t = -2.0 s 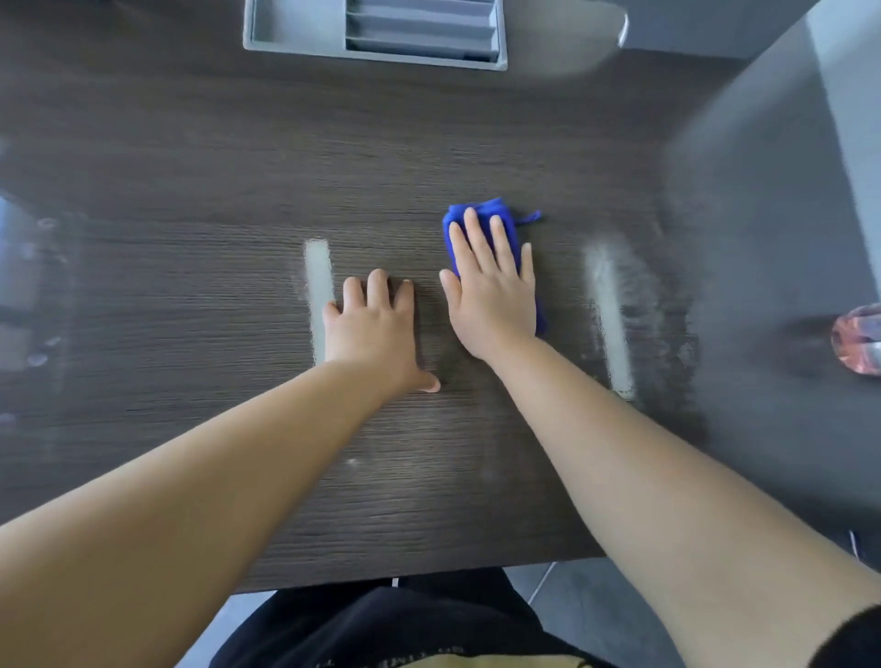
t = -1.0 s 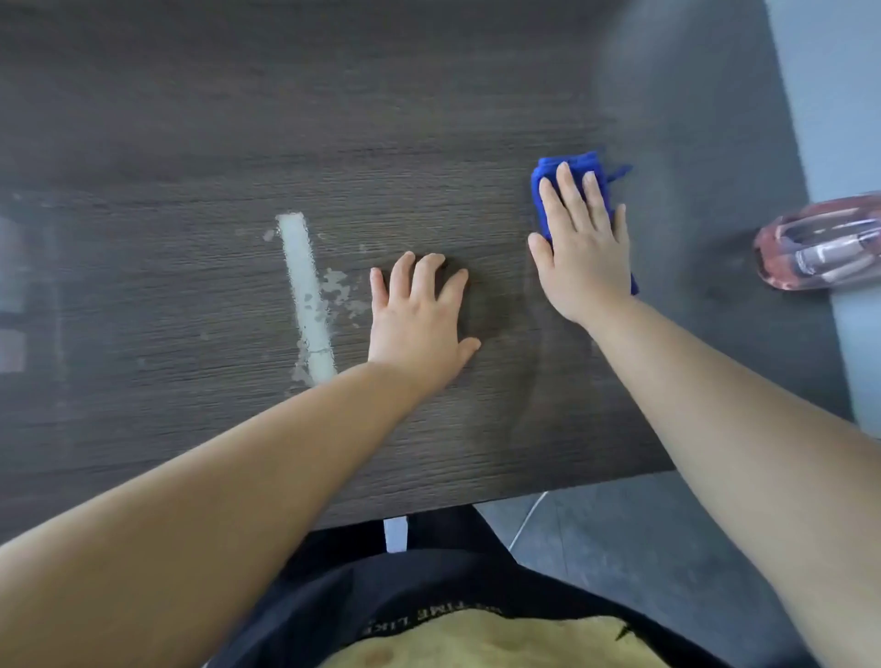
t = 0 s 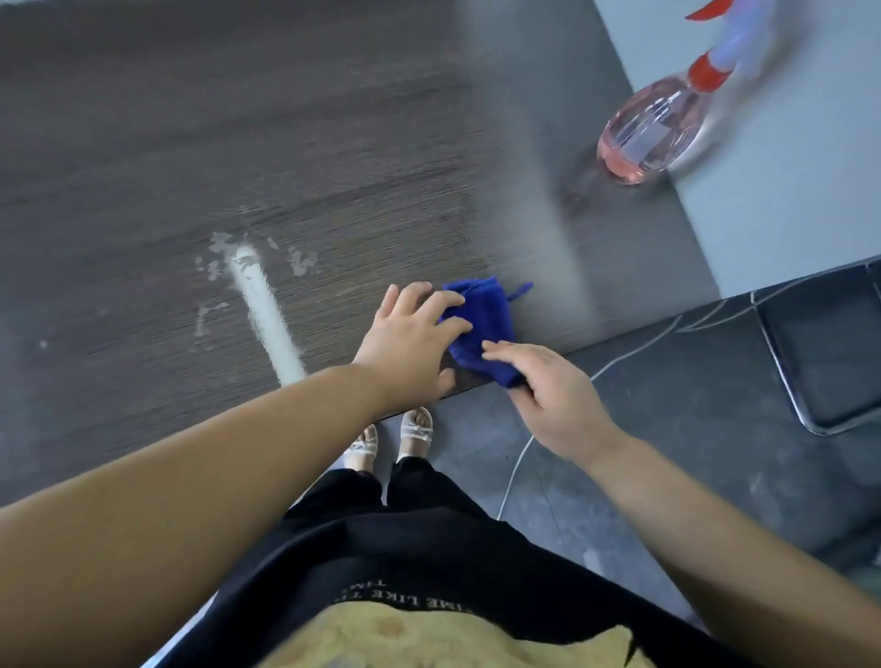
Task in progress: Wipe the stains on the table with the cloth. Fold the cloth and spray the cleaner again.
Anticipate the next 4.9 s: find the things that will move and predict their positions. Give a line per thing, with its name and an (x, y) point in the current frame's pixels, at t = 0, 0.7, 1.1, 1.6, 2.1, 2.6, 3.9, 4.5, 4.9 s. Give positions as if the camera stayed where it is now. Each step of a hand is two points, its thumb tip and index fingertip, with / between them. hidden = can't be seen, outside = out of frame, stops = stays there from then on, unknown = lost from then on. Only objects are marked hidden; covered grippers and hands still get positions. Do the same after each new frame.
blue cloth: (485, 328) (449, 251) (478, 293) (508, 248) (516, 245) (539, 231) (532, 217) (524, 210) (518, 207)
pink spray bottle with red trigger: (681, 103) (681, 103) (681, 103) (681, 103) (681, 103) (681, 103) (667, 112) (654, 146) (636, 262)
left hand: (457, 364)/(474, 311) (482, 239)/(477, 216) (462, 231)/(471, 237) (497, 189)/(487, 150) (535, 261)/(490, 209) (532, 254)/(496, 211) (502, 210)/(485, 180) (484, 190)/(471, 163) (469, 235)/(472, 170)
right hand: (510, 370)/(486, 346) (468, 241)/(455, 215) (567, 262)/(563, 232) (560, 241)/(556, 214) (538, 206)/(547, 169) (548, 171)/(546, 150) (657, 112)/(706, 83) (665, 105)/(684, 29) (583, 206)/(566, 158)

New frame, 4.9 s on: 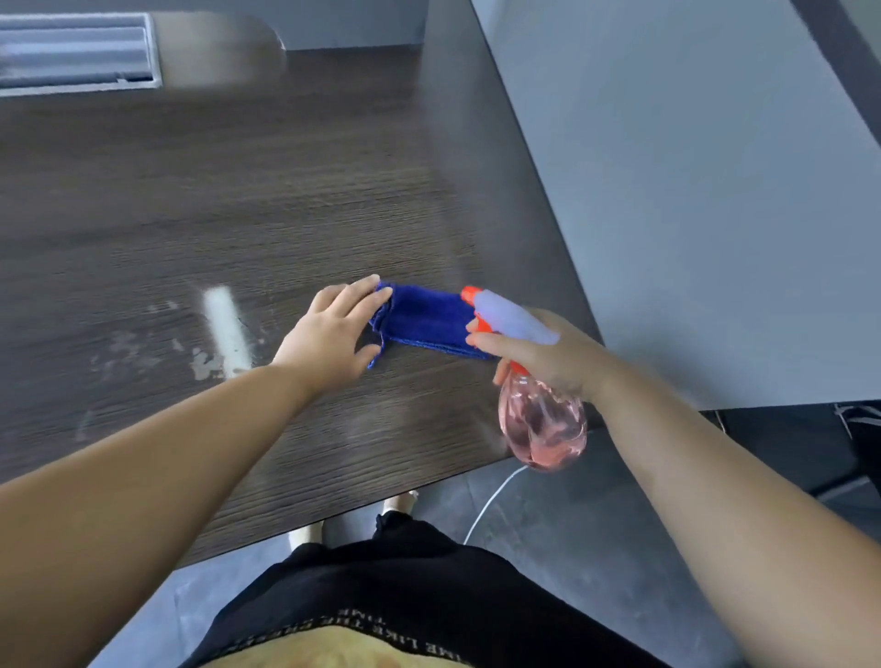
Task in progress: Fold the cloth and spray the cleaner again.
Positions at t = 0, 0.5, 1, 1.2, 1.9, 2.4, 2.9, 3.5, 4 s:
pink spray bottle with red trigger: (531, 388) (509, 412) (522, 420) (543, 424) (509, 414) (548, 414) (559, 433) (486, 413) (506, 403)
left hand: (379, 345)/(385, 283) (384, 371)/(389, 273) stops
right hand: (470, 341)/(454, 297) (452, 350)/(451, 341) (465, 351)/(470, 342) (492, 357)/(489, 344) (448, 345)/(452, 325) (492, 346)/(494, 337) (502, 362)/(509, 350) (431, 341)/(437, 330) (456, 334)/(459, 328)

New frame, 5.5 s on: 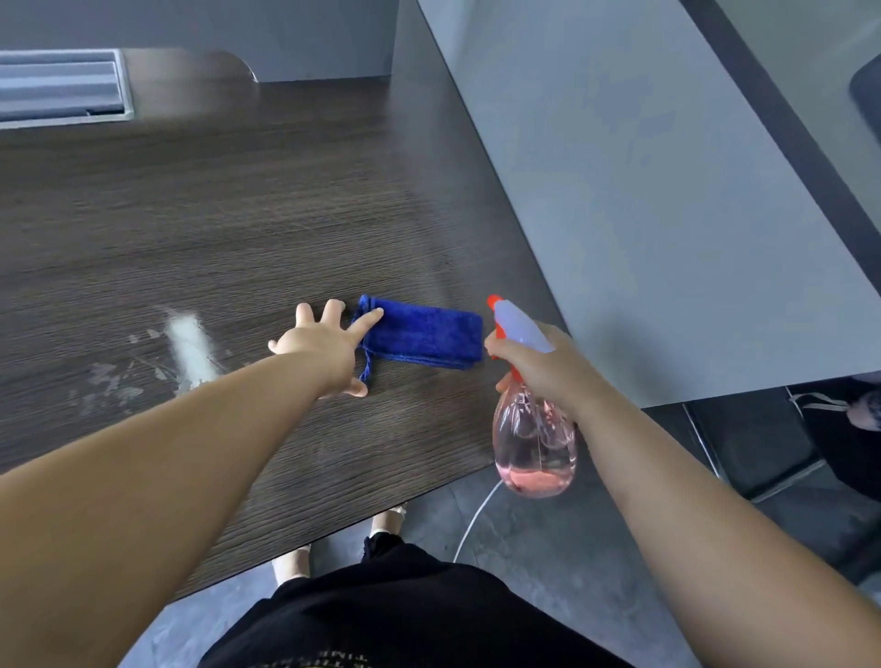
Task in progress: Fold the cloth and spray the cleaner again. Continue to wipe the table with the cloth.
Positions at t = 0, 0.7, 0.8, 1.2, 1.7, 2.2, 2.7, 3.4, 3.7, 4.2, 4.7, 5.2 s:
blue cloth: (420, 333) (422, 334) (421, 335) (415, 332) (452, 345) (393, 363) (414, 319) (389, 385) (359, 361) (280, 414) (264, 378) (271, 315)
pink spray bottle with red trigger: (531, 408) (555, 293) stops
left hand: (369, 390)/(376, 305) (370, 390)/(377, 303) (370, 389)/(375, 303) (369, 388)/(374, 303) (442, 373)/(435, 333) (333, 376)/(318, 335) (311, 415)/(279, 323) (311, 414)/(281, 323) (280, 416)/(279, 330) (219, 382)/(244, 342) (208, 368)/(181, 288) (205, 371)/(177, 286)
right hand: (491, 336)/(482, 321) (532, 280)/(554, 258) (531, 320)/(551, 315) (449, 334)/(460, 294) (446, 319)/(455, 294) (379, 376)/(389, 326) (382, 327)/(398, 283) (377, 405)/(367, 368) (324, 368)/(341, 324) (250, 439)/(254, 391) (238, 402)/(235, 357) (250, 340)/(244, 298)

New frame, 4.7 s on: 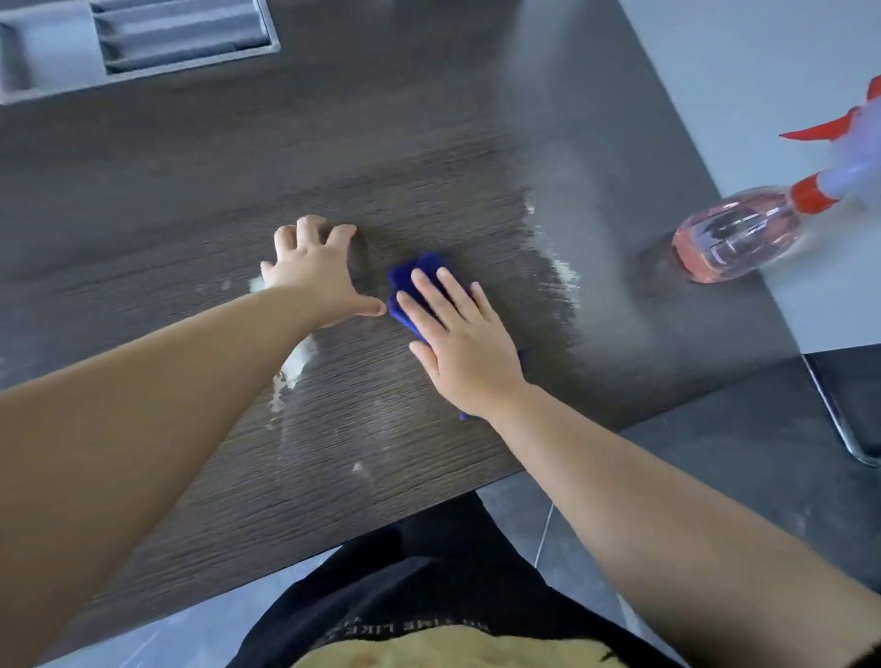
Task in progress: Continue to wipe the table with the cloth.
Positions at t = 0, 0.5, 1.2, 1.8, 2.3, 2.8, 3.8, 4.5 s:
blue cloth: (439, 317) (439, 252) (506, 134) (475, 86) (438, 75) (364, 87) (224, 127) (325, 264)
left hand: (388, 306)/(352, 226) (383, 310)/(342, 226) (391, 267)/(332, 161) (392, 268)/(333, 165) (391, 262)/(332, 159) (261, 279)/(154, 214) (261, 288)/(148, 217) (253, 285)/(149, 215)
right hand: (417, 340)/(408, 295) (421, 278)/(409, 235) (484, 145)/(480, 110) (440, 91)/(458, 47) (399, 78)/(414, 36) (327, 95)/(335, 47) (190, 147)/(180, 98) (326, 295)/(301, 259)

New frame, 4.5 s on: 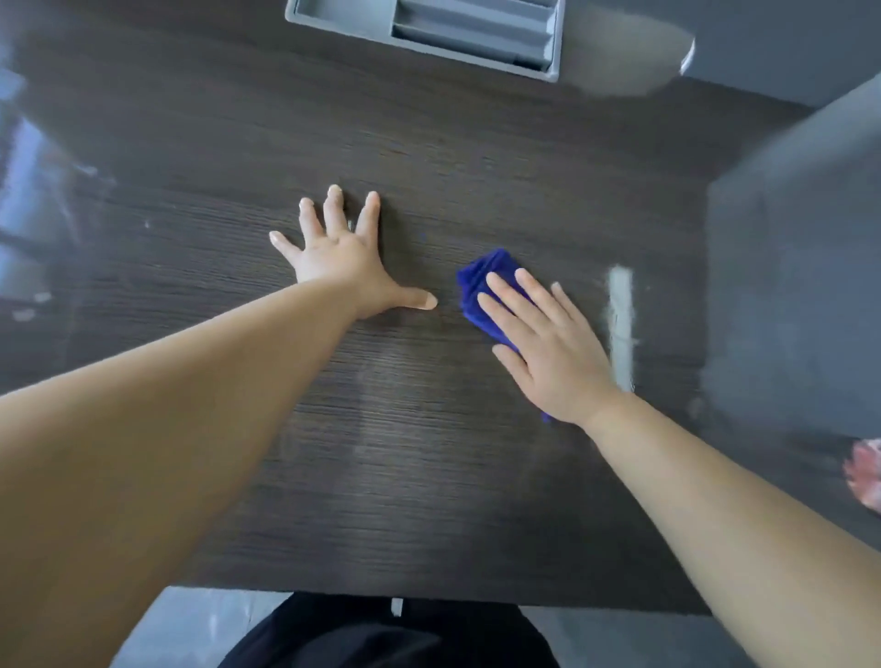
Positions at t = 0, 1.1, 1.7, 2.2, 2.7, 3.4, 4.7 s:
blue cloth: (508, 314) (668, 480) (642, 501) (557, 434) (485, 385) (297, 365) (414, 143)
left hand: (435, 303)/(372, 189) (452, 491)/(440, 406) (465, 504)/(451, 418) (283, 485)/(255, 358) (265, 467)/(232, 340) (260, 465)/(233, 333) (230, 332)/(182, 204)
right hand: (496, 344)/(485, 296) (631, 483)/(658, 437) (596, 491)/(644, 455) (500, 420)/(556, 383) (444, 375)/(491, 337) (264, 399)/(268, 337) (380, 152)/(397, 104)

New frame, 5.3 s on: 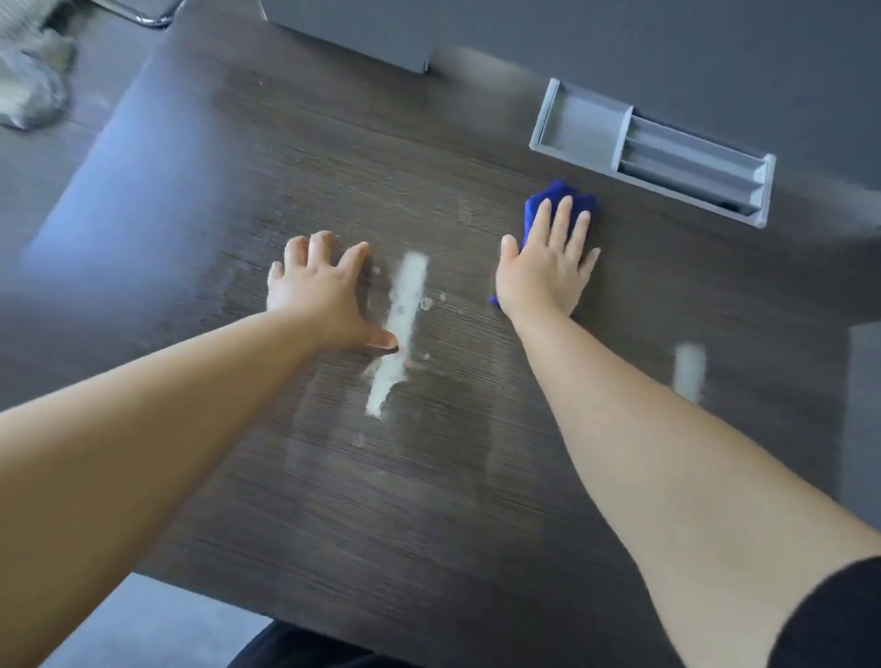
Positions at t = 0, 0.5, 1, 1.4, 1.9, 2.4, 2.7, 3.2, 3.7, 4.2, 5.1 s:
blue cloth: (553, 237) (505, 211) (483, 175) (449, 158) (420, 180) (441, 188) (329, 218) (305, 200) (275, 157) (258, 126) (357, 215)
left hand: (399, 340)/(365, 241) (355, 326)/(305, 226) (359, 327)/(307, 226) (358, 326)/(305, 224) (356, 323)/(303, 223) (356, 322)/(303, 222) (321, 294)/(273, 224) (250, 339)/(203, 231) (248, 340)/(204, 237) (250, 338)/(203, 234) (246, 332)/(195, 238)
right hand: (511, 236)/(548, 197) (463, 207)/(494, 169) (443, 179)/(471, 138) (420, 172)/(430, 130) (410, 200)/(399, 165) (417, 206)/(421, 164) (301, 241)/(307, 194) (275, 220)/(286, 172) (246, 174)/(255, 124) (229, 144)/(235, 96) (314, 227)/(340, 179)

